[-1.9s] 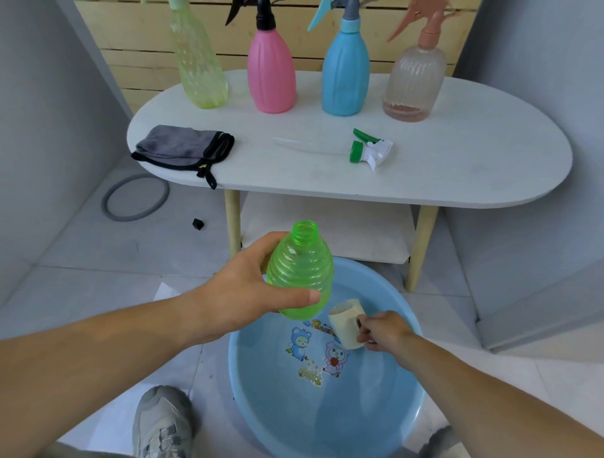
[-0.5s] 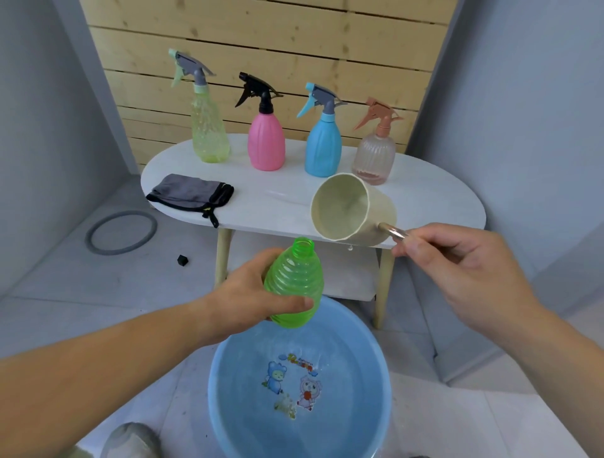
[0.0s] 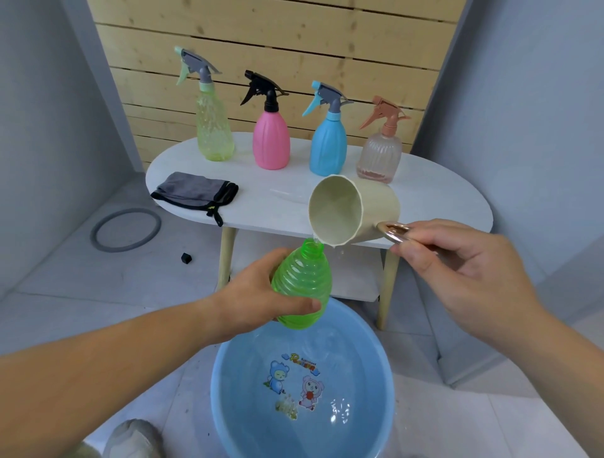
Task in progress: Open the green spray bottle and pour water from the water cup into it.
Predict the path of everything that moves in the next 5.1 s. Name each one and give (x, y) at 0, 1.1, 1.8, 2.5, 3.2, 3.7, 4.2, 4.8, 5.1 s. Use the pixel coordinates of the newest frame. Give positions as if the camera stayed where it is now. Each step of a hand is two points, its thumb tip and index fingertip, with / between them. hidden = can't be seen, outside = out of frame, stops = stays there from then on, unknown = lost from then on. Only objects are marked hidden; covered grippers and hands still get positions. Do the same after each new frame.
green ribbed spray bottle: (303, 284) (304, 287) (302, 286) (300, 286) (308, 278) (329, 272) (331, 268) (319, 266) (308, 267)
cream mug with metal ring handle: (354, 211) (357, 204) (355, 213) (358, 254) (397, 221) (423, 204) (424, 206) (426, 198) (426, 198)
left hand: (316, 308)/(311, 261) (319, 311)/(313, 262) (317, 309)/(312, 263) (314, 310)/(308, 264) (324, 300)/(315, 252) (342, 294)/(337, 250) (343, 289)/(338, 247) (332, 287)/(326, 245) (322, 287)/(315, 245)
right hand: (402, 248)/(395, 256) (405, 246)/(396, 250) (402, 241)/(393, 250) (388, 288)/(382, 287) (458, 217)/(452, 222) (475, 201)/(468, 206) (474, 198)/(468, 200) (347, 201)/(345, 200) (332, 211)/(343, 198)

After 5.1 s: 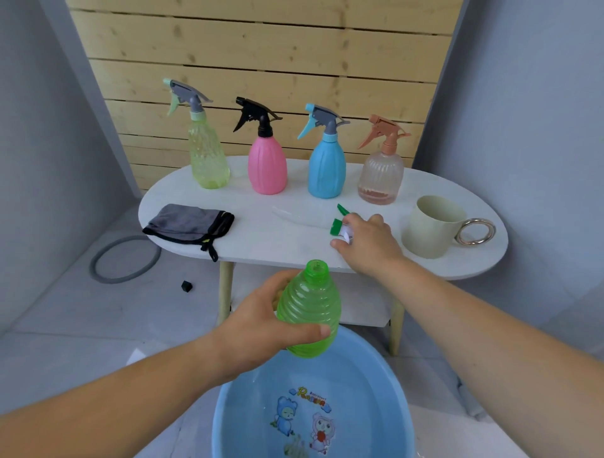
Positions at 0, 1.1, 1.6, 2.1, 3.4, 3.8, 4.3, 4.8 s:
green ribbed spray bottle: (310, 310) (296, 301) (302, 310) (313, 276) (319, 218) stops
white and green spray head: (343, 226) (408, 173) (413, 158) (311, 187) (312, 161) (314, 160) stops
left hand: (327, 334)/(317, 282) (315, 326)/(301, 274) (319, 336)/(309, 282) (335, 294)/(317, 250) (335, 233)/(319, 197) stops
right hand: (334, 239)/(345, 223) (401, 206)/(393, 178) (415, 197)/(397, 171) (317, 216)/(295, 197) (312, 180)/(312, 135) (309, 182)/(312, 135) (325, 186)/(312, 140) (320, 185)/(317, 163)

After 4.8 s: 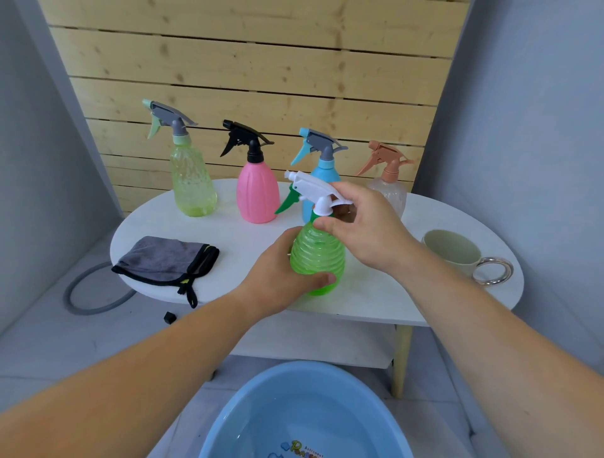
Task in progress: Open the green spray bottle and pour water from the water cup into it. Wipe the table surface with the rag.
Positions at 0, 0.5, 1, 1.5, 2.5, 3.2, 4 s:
green ribbed spray bottle: (318, 258) (317, 255) (317, 254) (410, 186) (444, 214) (447, 212) (453, 208)
white and green spray head: (312, 192) (313, 191) (317, 191) (444, 97) (465, 160) stops
gray rag with black trim: (166, 262) (166, 262) (166, 262) (166, 262) (166, 262) (166, 262) (189, 259)
left hand: (333, 278)/(315, 234) (335, 275)/(315, 234) (334, 286)/(315, 238) (435, 216)/(425, 168) (458, 198)/(447, 201) (452, 189)/(438, 203) (151, 258)/(156, 254)
right hand: (315, 222)/(313, 197) (313, 219)/(318, 201) (319, 225)/(327, 204) (436, 130)/(439, 123) (465, 179)/(467, 167) (479, 168)/(493, 164) (223, 283)/(217, 264)

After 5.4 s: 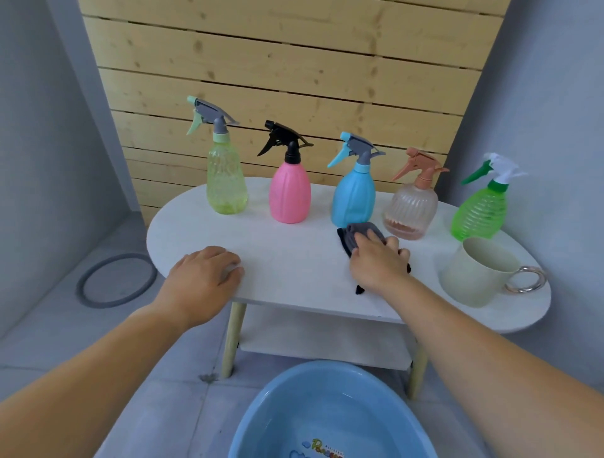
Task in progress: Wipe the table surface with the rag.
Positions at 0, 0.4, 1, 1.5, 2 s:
gray rag with black trim: (366, 245) (280, 245) (382, 271) (306, 258) (219, 260)
left hand: (237, 267)/(238, 265) (210, 265)/(220, 250) (230, 270)/(230, 261) (183, 251)/(189, 240) (172, 249)/(180, 241)
right hand: (360, 252)/(357, 242) (274, 250)/(271, 245) (398, 287)/(384, 261) (301, 272)/(288, 247) (219, 271)/(184, 254)

